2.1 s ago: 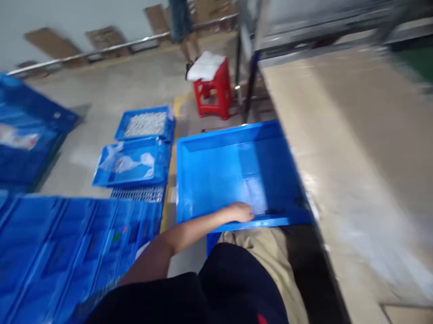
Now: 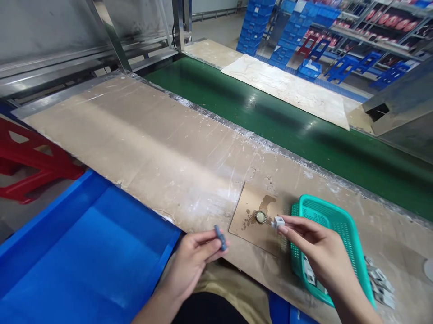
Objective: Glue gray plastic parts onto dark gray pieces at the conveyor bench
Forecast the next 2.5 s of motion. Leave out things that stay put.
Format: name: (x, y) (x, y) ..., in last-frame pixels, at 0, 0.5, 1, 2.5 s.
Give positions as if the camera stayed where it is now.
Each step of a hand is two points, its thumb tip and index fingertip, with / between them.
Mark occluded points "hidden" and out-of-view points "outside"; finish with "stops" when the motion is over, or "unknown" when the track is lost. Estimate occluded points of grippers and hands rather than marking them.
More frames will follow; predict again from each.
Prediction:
dark gray plastic piece: (221, 238) (266, 244) (273, 259) (317, 247)
light gray plastic part: (279, 222) (288, 247) (283, 265) (322, 253)
left hand: (223, 242)/(224, 234) (269, 245)/(270, 241) (275, 259)/(277, 260) (327, 255)/(308, 243)
right hand: (280, 227)/(277, 221) (290, 254)/(287, 243) (330, 303)/(287, 274) (323, 264)/(316, 243)

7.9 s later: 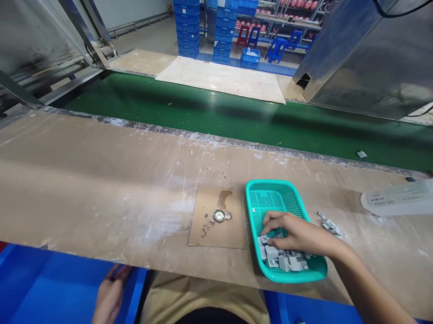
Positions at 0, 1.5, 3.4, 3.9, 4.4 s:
dark gray plastic piece: hidden (185, 252) (265, 124) stops
light gray plastic part: hidden (180, 237) (266, 122) stops
light gray plastic part: hidden hidden hidden (266, 244) (262, 221)
left hand: (130, 272)/(122, 265) (190, 263)/(192, 246) unknown
right hand: (270, 240)/(261, 239) (222, 222)/(219, 218) (278, 184)/(274, 182) (271, 245)/(262, 240) (268, 221)/(262, 216)

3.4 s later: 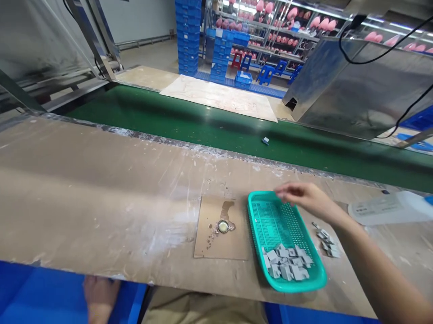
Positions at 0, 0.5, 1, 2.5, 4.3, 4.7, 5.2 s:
dark gray plastic piece: hidden hidden hidden (221, 251) (282, 158) stops
light gray plastic part: hidden (274, 252) (271, 228) (204, 270) (284, 155) stops
light gray plastic part: hidden hidden hidden hidden hidden (271, 232) (225, 227)
right hand: (279, 195)/(275, 193) (276, 255)/(266, 250) (273, 230)/(266, 226) (223, 266)/(232, 261) (276, 259)/(263, 253) (271, 239)/(263, 233) (231, 229)/(222, 224)

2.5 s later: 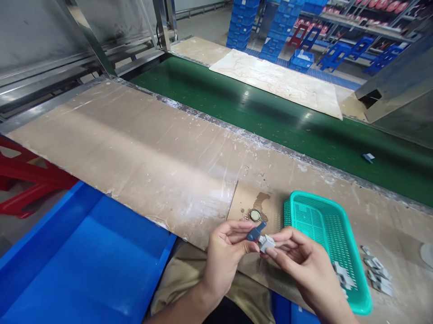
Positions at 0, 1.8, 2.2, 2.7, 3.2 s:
dark gray plastic piece: (255, 233) (370, 155) stops
light gray plastic part: (267, 243) (375, 153) stops
light gray plastic part: hidden hidden (318, 234) (263, 213) (268, 214)
right hand: (266, 246)/(272, 245) (311, 261)/(296, 251) (313, 240)/(302, 232) (267, 217)/(257, 209) (270, 220)/(265, 214)

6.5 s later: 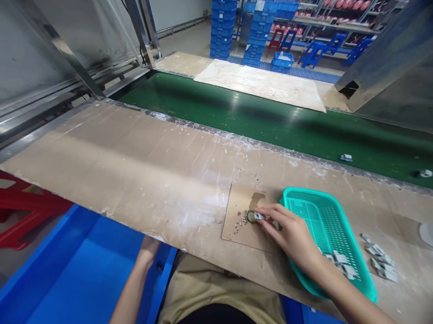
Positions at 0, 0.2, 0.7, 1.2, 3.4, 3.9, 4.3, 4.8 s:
dark gray plastic piece: hidden (163, 255) (200, 253) (253, 237) (351, 156) stops
light gray plastic part: (259, 216) (255, 216) (261, 218) (257, 246) (355, 154) stops
light gray plastic part: hidden hidden hidden hidden hidden (318, 243) (313, 242) (273, 217)
left hand: (170, 229)/(170, 231) (164, 259)/(163, 252) (208, 264)/(203, 249) (264, 256)/(253, 237) unknown
right hand: (263, 219)/(255, 213) (260, 219)/(251, 210) (264, 225)/(260, 216) (258, 254)/(255, 242) (314, 255)/(303, 245) (316, 249)/(315, 235) (309, 247)/(293, 225) (270, 222)/(260, 209)

